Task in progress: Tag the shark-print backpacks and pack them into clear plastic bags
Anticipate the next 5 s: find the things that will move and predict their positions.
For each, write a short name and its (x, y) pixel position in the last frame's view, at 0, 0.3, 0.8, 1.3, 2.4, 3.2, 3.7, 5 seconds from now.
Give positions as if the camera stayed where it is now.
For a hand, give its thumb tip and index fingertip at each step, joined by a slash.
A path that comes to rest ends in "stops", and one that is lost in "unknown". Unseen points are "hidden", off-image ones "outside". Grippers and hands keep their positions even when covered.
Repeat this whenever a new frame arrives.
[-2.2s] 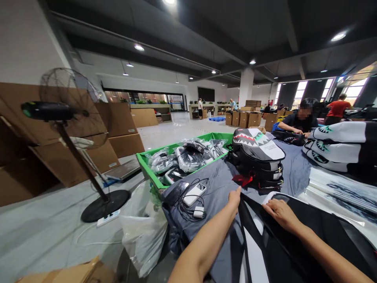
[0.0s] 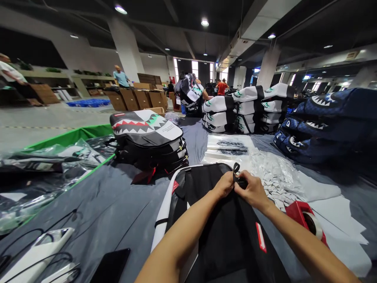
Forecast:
black and white backpack: (221, 232) (217, 231) (218, 260) (212, 237) (210, 254) (208, 238) (208, 232) (208, 223)
left hand: (236, 181)/(239, 182) (237, 180)/(239, 181) (234, 178)/(231, 181) (232, 238)/(228, 251) (193, 192)/(194, 189) (220, 196)/(214, 182) (217, 193)/(213, 181) (204, 173)/(205, 167)
right hand: (237, 180)/(239, 178) (248, 188)/(250, 186) (234, 163)/(236, 161) (212, 172)/(215, 163) (217, 193)/(214, 186) (214, 177)/(213, 174) (223, 178)/(218, 170) unknown

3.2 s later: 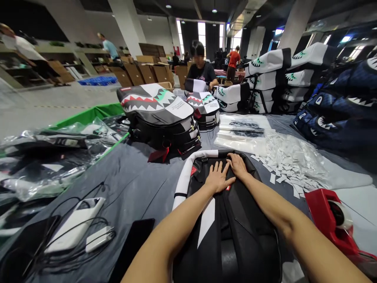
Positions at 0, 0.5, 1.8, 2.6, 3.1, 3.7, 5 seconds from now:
black and white backpack: (224, 216) (224, 210) (224, 203) (219, 192) (217, 193) (231, 230) (229, 200)
left hand: (237, 179)/(229, 165) (233, 177)/(228, 163) (219, 156)/(219, 149) (228, 220)/(224, 224) (224, 206)/(230, 193) (233, 233)/(230, 206) (233, 187)/(231, 171)
right hand: (228, 160)/(227, 156) (237, 161)/(232, 153) unknown

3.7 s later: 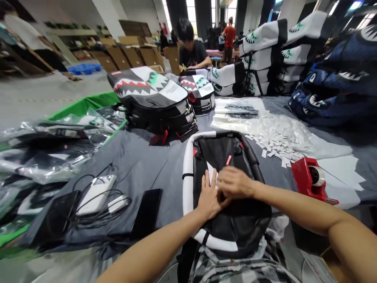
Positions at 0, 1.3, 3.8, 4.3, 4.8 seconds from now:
black and white backpack: (226, 191) (224, 175) (229, 175) (221, 173) (214, 170)
clear plastic bag: hidden (237, 116) (238, 111) (260, 102) (301, 85)
left hand: (227, 194)/(225, 175) (227, 161)/(226, 148) (203, 131)/(204, 127) unknown
right hand: (222, 187)/(217, 184) (235, 124)/(236, 126) (236, 112)/(243, 114) unknown

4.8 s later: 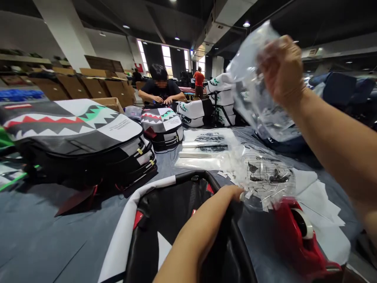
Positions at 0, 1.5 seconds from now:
black and white backpack: (177, 240) outside
clear plastic bag: (262, 126) (244, 236)
left hand: (248, 188)/(247, 180) outside/(140, 245)
right hand: (259, 50)/(264, 62) (165, 245)/(175, 223)

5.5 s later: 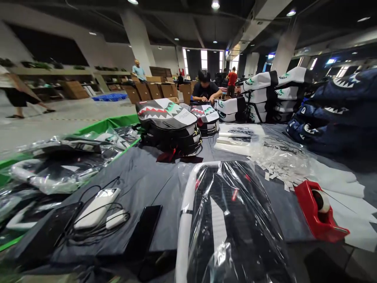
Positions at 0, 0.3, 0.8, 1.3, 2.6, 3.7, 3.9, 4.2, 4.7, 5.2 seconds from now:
black and white backpack: hidden (223, 178) (231, 179) stops
clear plastic bag: hidden (222, 177) (216, 186) (213, 189) (214, 185) (229, 188) (227, 187) (222, 194) (224, 195) (220, 193)
dark red hang tag with barcode: hidden (258, 244) (258, 244) (259, 253) (258, 231) (264, 204) (265, 200) (266, 194) stops

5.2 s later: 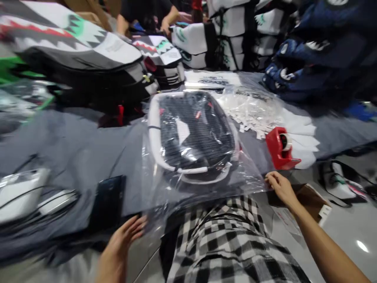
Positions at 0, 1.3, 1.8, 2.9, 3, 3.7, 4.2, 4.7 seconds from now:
right hand: (270, 178)/(270, 182) (271, 173)/(265, 175) (255, 158)/(250, 162) (262, 154)/(256, 160) (262, 154)/(255, 160) (256, 154)/(254, 160) (254, 157)/(259, 164) (300, 153)/(295, 160)

